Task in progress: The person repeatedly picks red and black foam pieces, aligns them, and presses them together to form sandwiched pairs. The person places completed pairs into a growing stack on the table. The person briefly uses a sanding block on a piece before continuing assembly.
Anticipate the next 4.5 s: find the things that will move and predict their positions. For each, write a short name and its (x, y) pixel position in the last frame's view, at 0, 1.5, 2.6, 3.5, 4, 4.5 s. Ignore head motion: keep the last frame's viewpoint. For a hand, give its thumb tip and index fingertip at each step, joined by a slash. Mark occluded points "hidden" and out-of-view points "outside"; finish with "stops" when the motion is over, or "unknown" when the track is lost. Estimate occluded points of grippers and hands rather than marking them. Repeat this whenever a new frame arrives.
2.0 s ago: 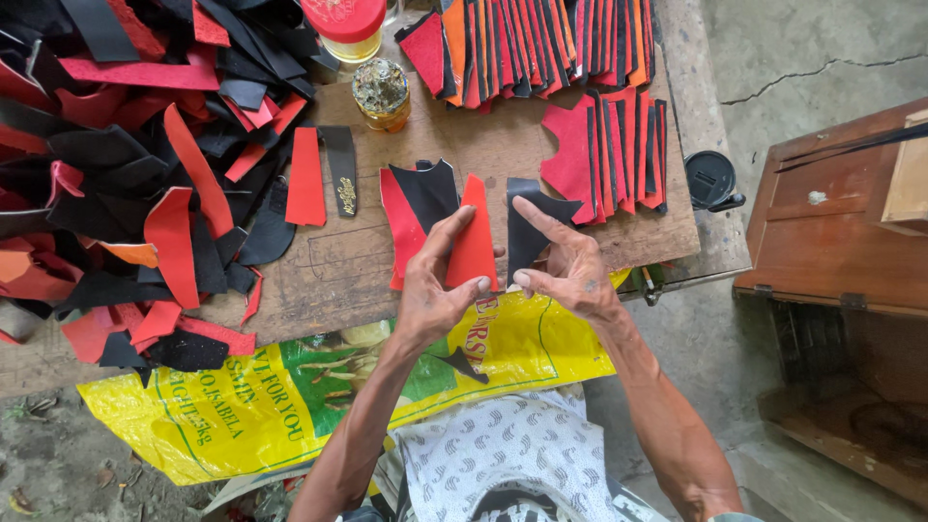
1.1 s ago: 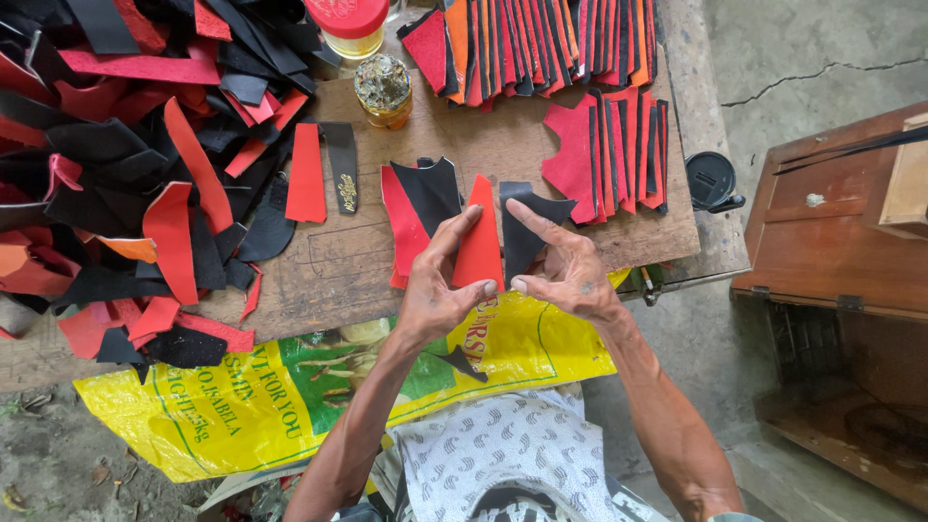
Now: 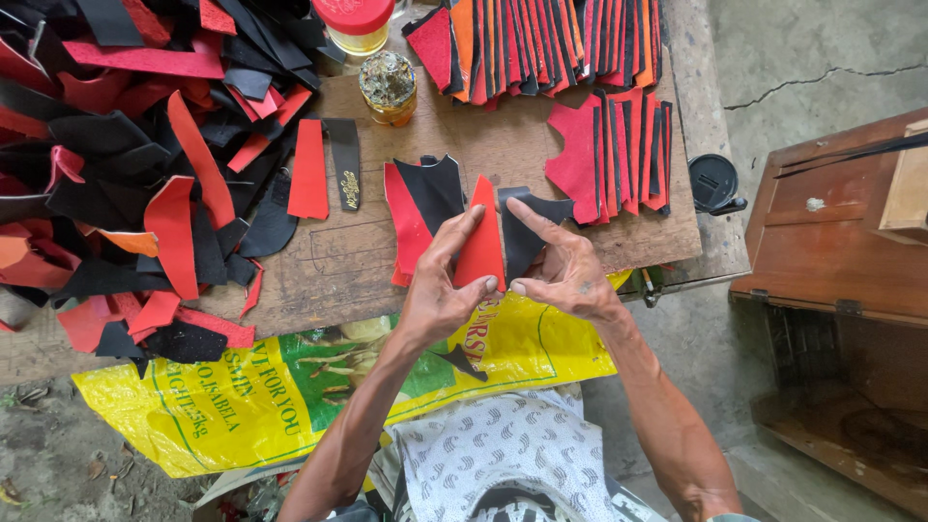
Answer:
left hand: (495, 284)/(481, 204) (487, 270)/(482, 215) stops
right hand: (515, 287)/(512, 202) (512, 277)/(510, 205) (511, 269)/(509, 212) (512, 270)/(511, 210) (508, 271)/(513, 213) (513, 260)/(512, 221)

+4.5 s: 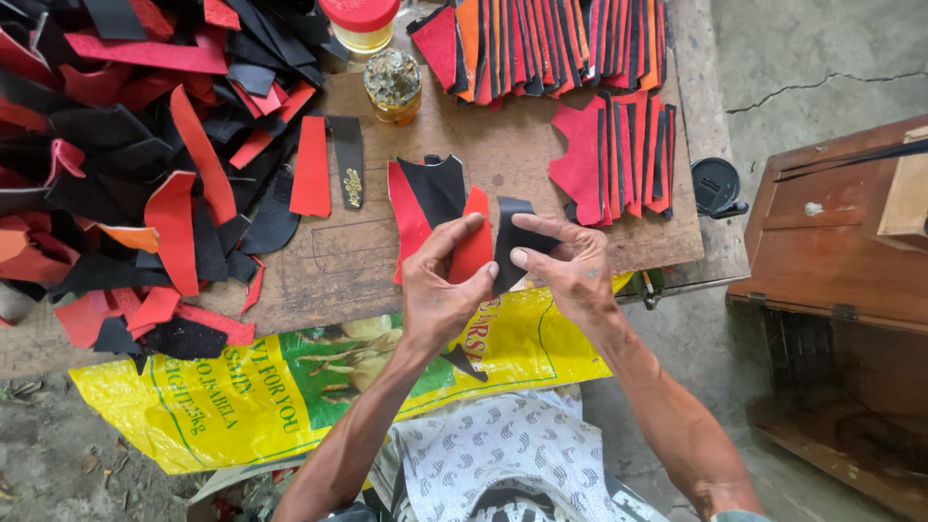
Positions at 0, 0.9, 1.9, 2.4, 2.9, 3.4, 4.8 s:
orange-red tapered foam piece: (473, 246) (472, 256) (472, 267) (474, 277) (467, 278) (472, 286) (469, 300)
black pointed foam piece: (519, 242) (518, 248) (512, 258) (512, 259) (504, 267) (508, 279) (507, 292)
left hand: (494, 267)/(481, 217) (490, 275)/(477, 225) (478, 273)/(476, 234) (479, 265)/(474, 234) (483, 270)/(475, 241) (480, 264)/(480, 240) (471, 259)/(465, 243)
right hand: (516, 259)/(516, 220) (514, 263)/(514, 227) (505, 274)/(503, 233) (500, 266)/(499, 235) (504, 273)/(495, 241) (504, 262)/(500, 231) (500, 262)/(499, 240)

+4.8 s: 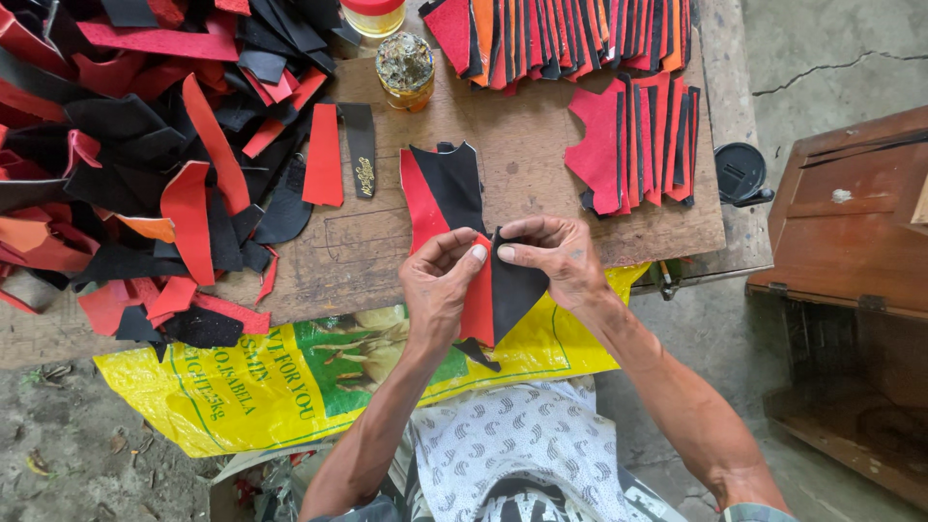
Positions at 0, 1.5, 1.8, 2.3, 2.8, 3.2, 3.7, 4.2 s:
orange-red tapered foam piece: (477, 293) (472, 288) (478, 287) (477, 293) (483, 270) (483, 273) (488, 263) (479, 258)
black pointed foam piece: (515, 286) (504, 288) (510, 284) (509, 291) (521, 245) (519, 247) (524, 233) (513, 222)
left hand: (479, 252)/(473, 236) (480, 258)/(471, 243) (485, 259)/(472, 232) (481, 259)/(468, 238) (477, 248)/(459, 221) (482, 253)/(461, 234) (484, 240)/(462, 217) (479, 215)/(471, 240)
right hand: (508, 255)/(508, 233) (501, 265)/(503, 221) (510, 256)/(513, 209) (497, 260)/(495, 258) (505, 246)/(505, 220) (492, 248)/(503, 226) (501, 247)/(494, 240) (492, 251)/(485, 239)

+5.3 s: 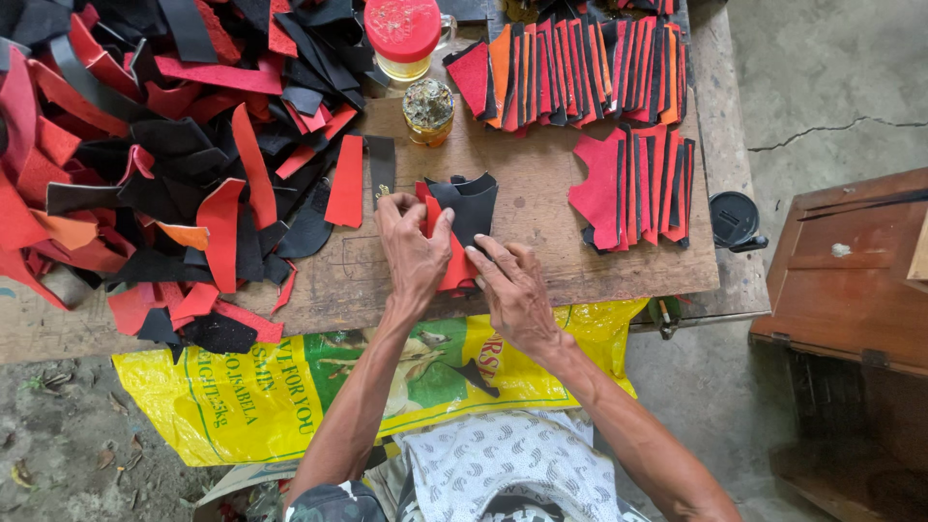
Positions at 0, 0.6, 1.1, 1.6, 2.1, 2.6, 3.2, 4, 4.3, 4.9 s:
orange-red tapered foam piece: (450, 249) (439, 232) stops
pink-red scalloped foam piece: (597, 187) (597, 187) (597, 187) (597, 169) (553, 208) (519, 326) (440, 313) (461, 270) (422, 233) (489, 247)
long black angular foam piece: hidden hidden hidden (610, 209) (568, 191) (530, 308) (586, 273) (541, 260) (558, 252) (534, 249)
left hand: (451, 213)/(428, 204) (583, 237)/(613, 199) (600, 250)/(605, 213) (603, 204)/(603, 196) (532, 190)/(545, 183) (483, 293)/(506, 300) (409, 269)/(411, 256) (470, 294)/(462, 256) (443, 272)/(436, 241) (495, 301)/(497, 245)
right hand: (487, 279)/(473, 251) (591, 281)/(585, 277) (629, 239)/(652, 216) (625, 236)/(620, 216) (620, 228)/(620, 211) (527, 327)/(527, 291) (618, 274)/(648, 247) (532, 299)/(532, 255) (547, 295)/(556, 244) (529, 295)/(533, 238)

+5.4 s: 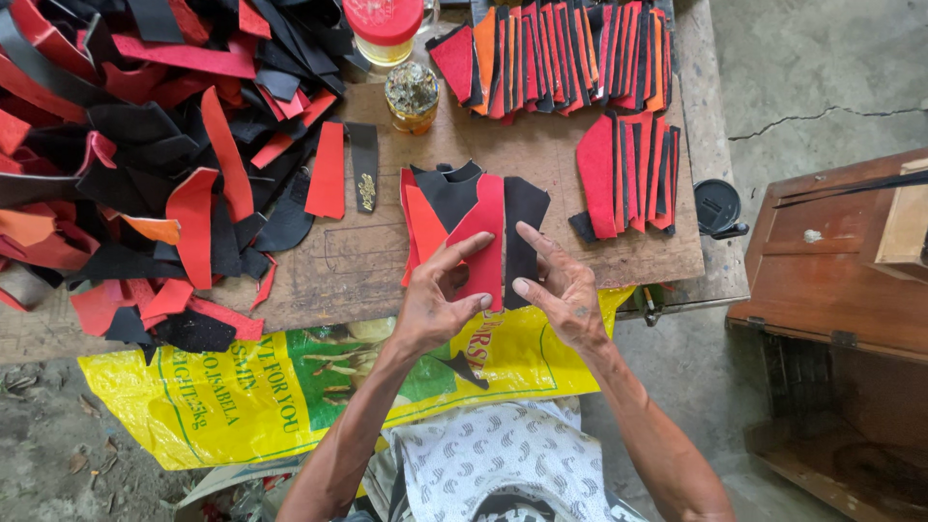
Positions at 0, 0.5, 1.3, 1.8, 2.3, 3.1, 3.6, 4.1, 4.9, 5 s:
pink-red scalloped foam piece: (480, 241) (478, 239) (476, 240) (478, 239) (477, 238) (473, 239) (474, 241) (472, 242) (466, 258) (466, 259)
right hand: (517, 287)/(520, 228) (515, 285)/(519, 226) (514, 285)/(520, 226) (516, 299)/(520, 223) (514, 301)/(518, 224) (508, 298)/(515, 223) (506, 298)/(507, 242) stops

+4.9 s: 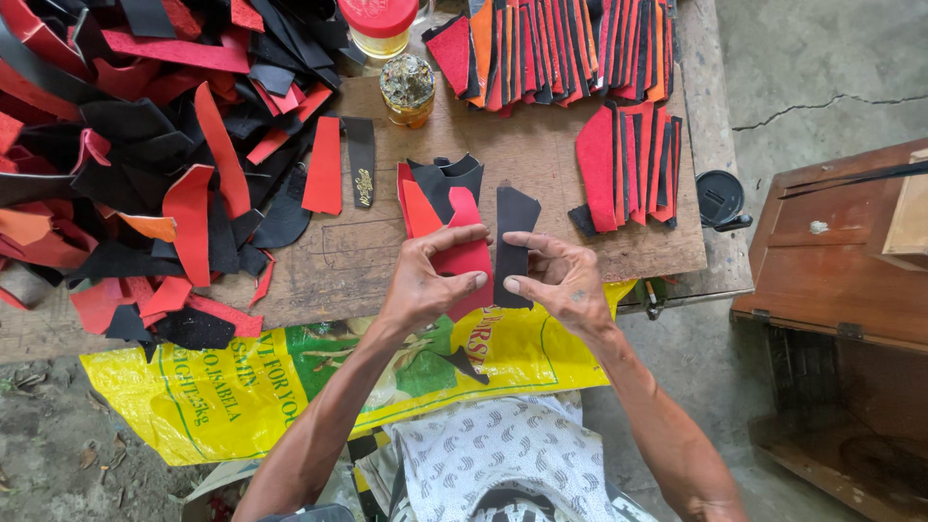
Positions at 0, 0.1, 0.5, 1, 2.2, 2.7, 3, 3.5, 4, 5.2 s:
pink-red scalloped foam piece: (464, 254) (464, 254) (463, 260) (465, 261) (464, 271) (462, 272) (468, 269) (465, 273) stops
long black angular foam piece: (513, 248) (513, 248) (509, 252) (508, 256) (508, 270) (505, 270) (506, 268) (505, 270) stops

